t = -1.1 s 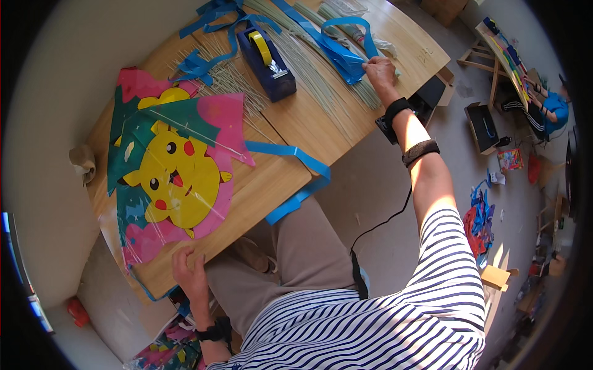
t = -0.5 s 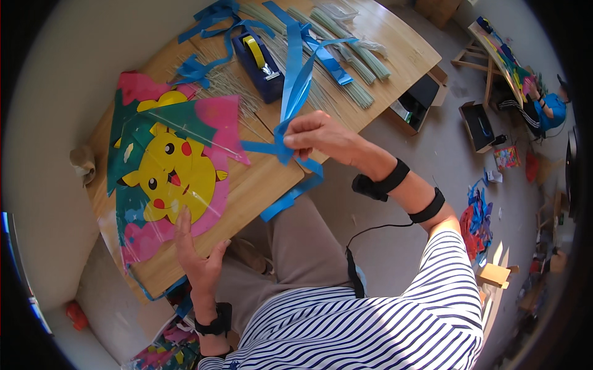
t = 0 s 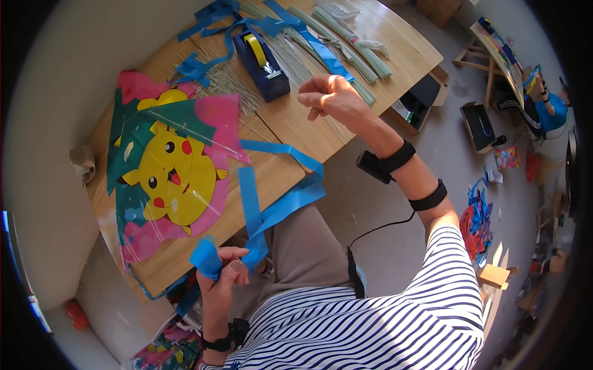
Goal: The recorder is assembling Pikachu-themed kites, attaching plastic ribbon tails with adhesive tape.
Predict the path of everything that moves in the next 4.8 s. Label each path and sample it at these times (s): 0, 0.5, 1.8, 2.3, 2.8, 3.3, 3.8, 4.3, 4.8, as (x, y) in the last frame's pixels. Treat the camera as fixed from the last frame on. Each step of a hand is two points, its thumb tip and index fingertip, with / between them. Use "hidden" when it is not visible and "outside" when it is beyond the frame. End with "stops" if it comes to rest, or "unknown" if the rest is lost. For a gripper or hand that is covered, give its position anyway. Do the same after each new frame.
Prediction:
Pikachu kite: (172, 162) (172, 162) (172, 162) (172, 162) (172, 162) (164, 166) (155, 179) stops
blue plastic ribbon: (246, 245) (244, 247) (225, 263) (177, 325) (170, 299) (190, 236) (164, 249) (187, 270) (194, 291)
blue plastic ribbon: (321, 50) (327, 53) (261, 154) outside (207, 331) (208, 263) (166, 283) (187, 281) (96, 159)
left hand: (238, 259)/(243, 253) (239, 260)/(240, 255) (230, 265)/(217, 247) (199, 319)/(201, 311) (165, 284)/(167, 281) (169, 234)/(163, 216) (161, 237)/(161, 229) (186, 273)/(188, 273) (195, 299)/(196, 301)
right hand: (308, 98)/(312, 99) (349, 75)/(360, 78) (275, 151)/(278, 150) (226, 322)/(210, 294) (242, 272)/(246, 268) (240, 188)/(232, 164) (188, 242)/(182, 222) (233, 243)/(237, 242) (99, 122)/(86, 109)

